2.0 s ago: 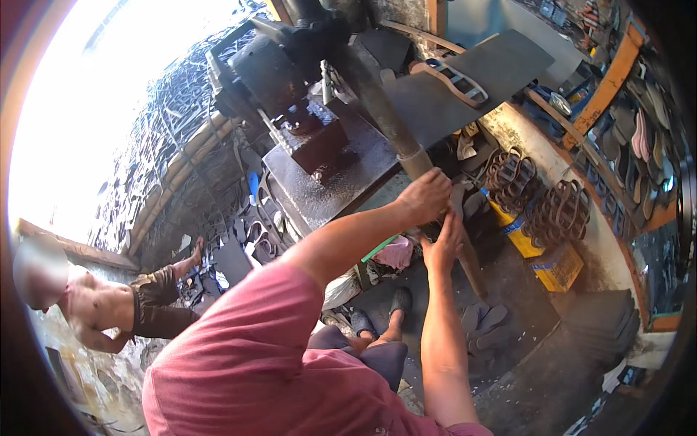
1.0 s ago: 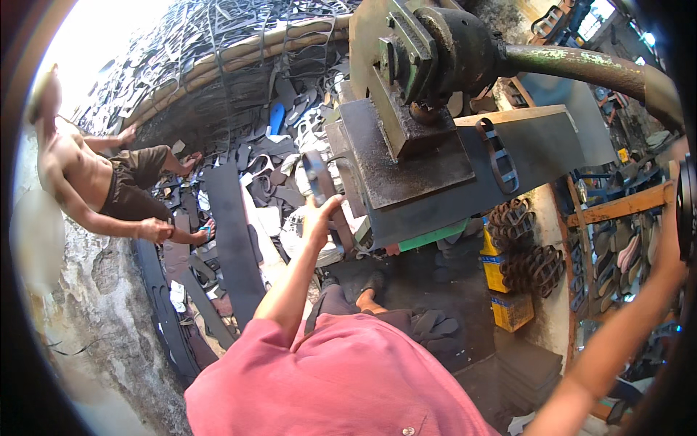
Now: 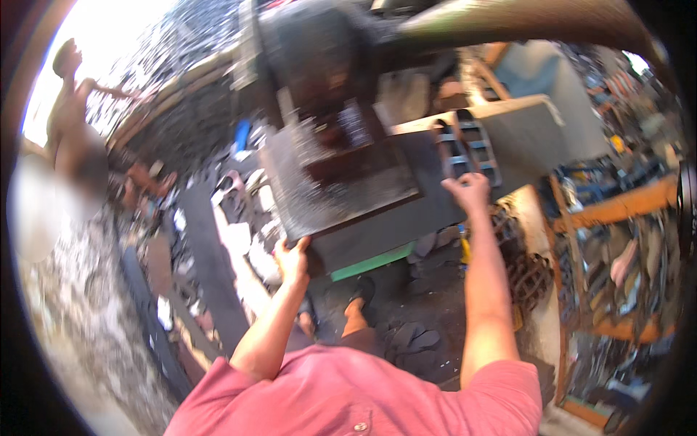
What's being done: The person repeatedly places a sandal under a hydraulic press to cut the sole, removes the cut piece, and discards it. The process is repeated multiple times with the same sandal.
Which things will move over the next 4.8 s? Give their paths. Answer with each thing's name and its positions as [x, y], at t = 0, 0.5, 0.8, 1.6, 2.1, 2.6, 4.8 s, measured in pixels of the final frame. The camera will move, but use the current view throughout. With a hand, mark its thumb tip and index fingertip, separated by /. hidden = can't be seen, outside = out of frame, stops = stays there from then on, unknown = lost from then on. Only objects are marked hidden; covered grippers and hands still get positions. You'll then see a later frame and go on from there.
sole-shaped cutting die with blue crossbars: [478, 147] [419, 158] stops
sole-shaped cutting die with blue crossbars: [450, 153] [255, 251] [276, 236] [312, 246] [316, 246] hidden [246, 231]
long black rubber sheet: [433, 191] [410, 214] [411, 221] [421, 206] [422, 208] [437, 155] [338, 215]
left hand: [308, 237]/[289, 236] [282, 247]/[288, 242] [286, 246]/[292, 242] [303, 226]/[304, 216] [308, 228]/[306, 207] [258, 212]/[258, 205] [247, 227]/[240, 218]
right hand: [447, 187]/[459, 183] [283, 291]/[299, 277] [291, 273]/[305, 262] [327, 278]/[356, 246] [335, 272]/[362, 242] [369, 226]/[393, 204] [584, 231]/[618, 184]

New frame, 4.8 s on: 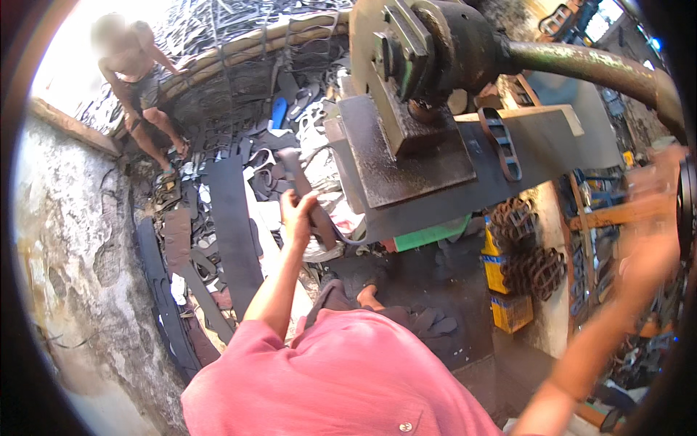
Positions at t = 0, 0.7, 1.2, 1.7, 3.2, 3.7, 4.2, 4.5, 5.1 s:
sole-shaped cutting die with blue crossbars: [500, 144] [500, 144] [512, 143] [361, 193] [413, 206] hidden hidden hidden hidden
sole-shaped cutting die with blue crossbars: [308, 199] [501, 157] [500, 133] stops
long black rubber sheet: [477, 174] [480, 185] [455, 202] [440, 207] [482, 173] [507, 151] [507, 151] [507, 151] [497, 161]
long metal press lever: [653, 85] [653, 85] [653, 85] [653, 85] [653, 85] [653, 85] [566, 159] [484, 192] [543, 142]
left hand: [311, 195]/[298, 188] [370, 213]/[347, 204] [364, 220]/[347, 219] [346, 198]/[348, 194] [336, 187]/[334, 186] [415, 92]/[398, 59] [590, 271]/[594, 255] [485, 269]/[509, 258] [345, 225]/[339, 221]
right hand: [626, 188]/[639, 169] [485, 187]/[516, 185] [504, 171]/[511, 168] [359, 228]/[374, 217] [427, 214]/[444, 196] [465, 191]/[477, 177] [585, 252]/[613, 261] [470, 260]/[498, 260] unknown

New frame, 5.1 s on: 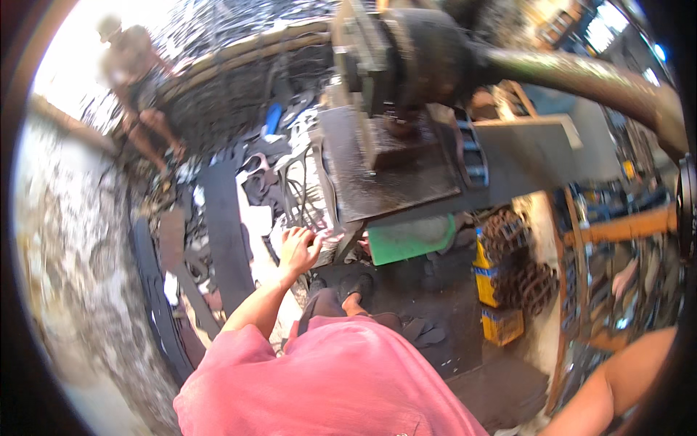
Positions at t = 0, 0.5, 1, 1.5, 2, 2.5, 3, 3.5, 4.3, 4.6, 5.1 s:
sole-shaped cutting die with blue crossbars: hidden [287, 207] [371, 291] [352, 270] [501, 163] [472, 168] stops
sole-shaped cutting die with blue crossbars: [470, 149] [470, 149] [470, 149] [470, 149] [470, 149] [480, 170] [333, 216] [340, 216] [329, 215] [329, 215] [376, 226]
long black rubber sheet: [479, 174] [459, 200] [459, 200] [459, 200] [450, 206] [424, 221] [410, 230] [408, 226] [431, 217] [448, 206] [437, 209]
long metal press lever: [543, 147] [618, 78] stops
black cut rubber soles: hidden hidden [383, 271] [445, 268] [469, 238] hidden hidden hidden hidden hidden hidden
left hand: [325, 236]/[319, 232] [315, 222]/[279, 189] [369, 314]/[369, 265] [356, 287]/[344, 237] [356, 253]/[336, 234] [340, 266]/[323, 257] [318, 229]/[324, 226] [321, 229]/[325, 226] [307, 226]/[313, 221] [319, 215]/[324, 211] [345, 205]/[344, 199]

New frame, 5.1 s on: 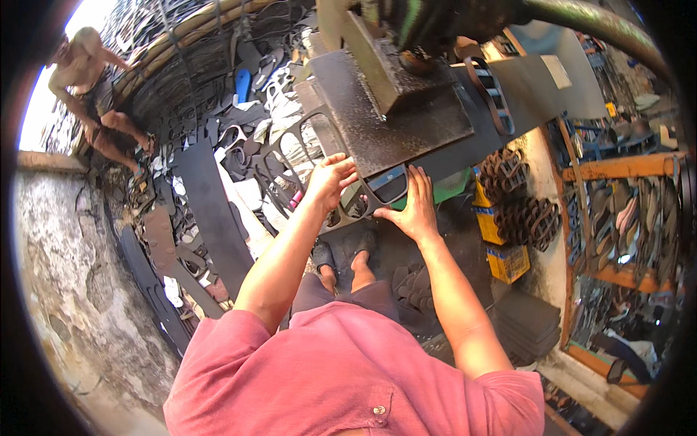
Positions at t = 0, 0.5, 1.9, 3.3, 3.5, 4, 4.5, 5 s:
sole-shaped cutting die with blue crossbars: [381, 178] [387, 180] hidden [322, 168] [303, 177] [351, 224] [384, 289] [397, 209]
long black rubber sheet: [452, 153] [450, 155] [601, 150] [601, 150] [471, 154] [452, 151] stops
black cut rubber soles: hidden hidden hidden hidden hidden [347, 228] [403, 280] hidden
left hand: [349, 160]/[345, 154] [354, 158]/[349, 157] [660, 235]/[668, 221] [325, 145]/[301, 150] [301, 170]/[271, 152] [364, 254]/[339, 195] [374, 296]/[407, 265] [405, 234]/[398, 188]

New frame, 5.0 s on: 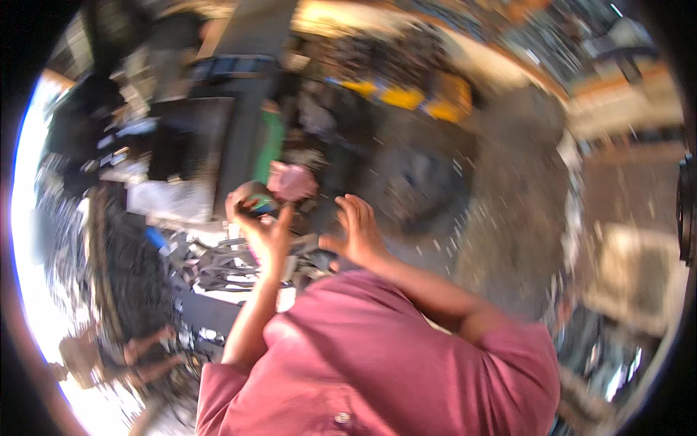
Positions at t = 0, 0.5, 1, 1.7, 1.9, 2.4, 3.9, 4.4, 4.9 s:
sole-shaped cutting die with blue crossbars: [232, 66] [232, 66] [210, 178] [214, 221] [221, 223] [220, 221] [219, 229] [240, 195] [243, 190]
sole-shaped cutting die with blue crossbars: [256, 205] [240, 29] [242, 41] stops
long black rubber sheet: [245, 109] [255, 113] [245, 189] [239, 175] [242, 178] [239, 177] [242, 106] [232, 155] [233, 147]
left hand: [283, 210]/[238, 194] [258, 228]/[252, 235] [228, 246]/[226, 244] [216, 237]/[214, 232] [217, 238]/[209, 234] [213, 238]/[204, 233] [233, 238]/[223, 242] [196, 214]/[195, 210] [193, 205]/[193, 202]
right hand: [334, 233]/[348, 201] [248, 60]/[255, 38] [257, 215]/[256, 190] [246, 243]/[233, 219] [273, 240]/[249, 208] [276, 228]/[256, 206] [274, 86]/[281, 86] [262, 208]/[241, 174] [258, 204]/[243, 173]

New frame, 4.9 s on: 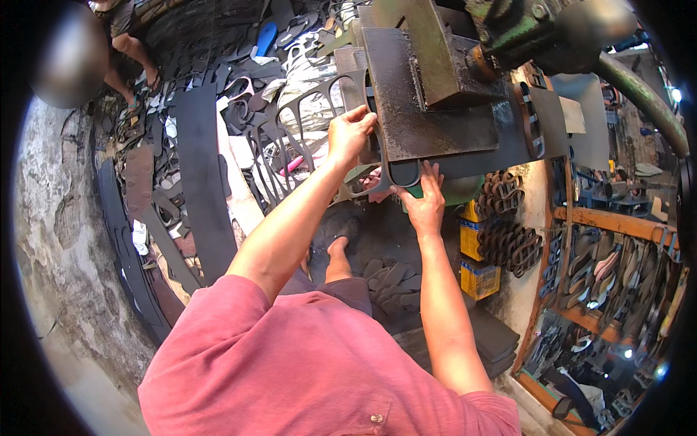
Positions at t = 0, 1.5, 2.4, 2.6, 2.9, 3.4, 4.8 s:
sole-shaped cutting die with blue crossbars: [399, 166] hidden hidden [348, 129] [311, 145] [485, 163] [489, 146]
sole-shaped cutting die with blue crossbars: [530, 121] [530, 121] [530, 121] [530, 121] [530, 121] [530, 121] [352, 153]
long black rubber sheet: [457, 163] [611, 204] [518, 118] [493, 153] [482, 174] [482, 174] [433, 179]
long metal press lever: [653, 109] hidden hidden hidden [665, 128] stops
left hand: [375, 114]/[368, 107] [674, 235]/[676, 222] [351, 169]/[349, 156] [336, 167]/[324, 168] [305, 135]/[298, 121] [405, 179]/[368, 132] [332, 166]/[335, 161]

